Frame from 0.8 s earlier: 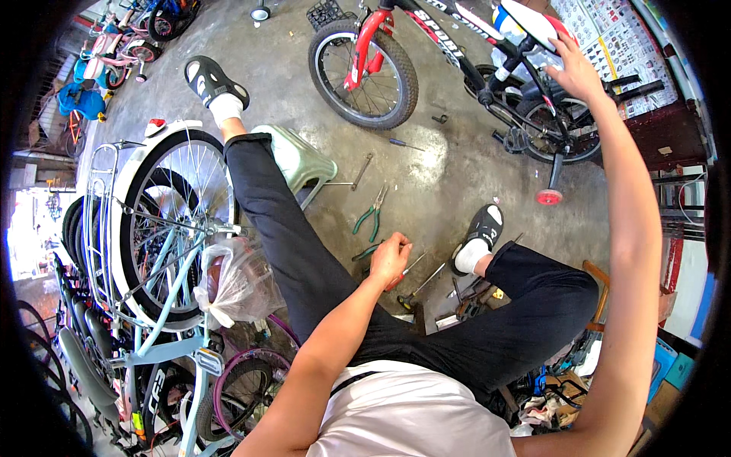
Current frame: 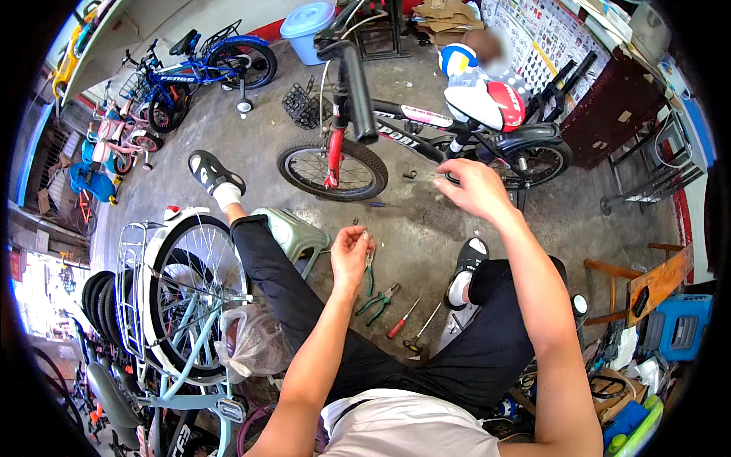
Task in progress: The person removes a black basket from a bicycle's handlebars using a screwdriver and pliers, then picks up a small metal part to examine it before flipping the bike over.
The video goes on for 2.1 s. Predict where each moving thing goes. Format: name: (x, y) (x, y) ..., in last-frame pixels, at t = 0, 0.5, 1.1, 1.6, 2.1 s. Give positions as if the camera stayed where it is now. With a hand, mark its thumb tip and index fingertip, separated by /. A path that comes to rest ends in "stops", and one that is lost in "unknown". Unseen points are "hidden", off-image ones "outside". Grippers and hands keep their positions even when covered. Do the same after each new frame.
dark metal bolt: hidden (382, 199) (377, 221) (374, 232) (382, 250)
left hand: (366, 234)/(365, 230) (375, 197)/(377, 187) (385, 210)/(395, 206) (370, 247)/(374, 249) (378, 292)/(380, 295)
right hand: (438, 183)/(443, 171) (397, 199)/(389, 185) (424, 186)/(426, 178) (551, 258)/(551, 258) (493, 259)/(494, 257)

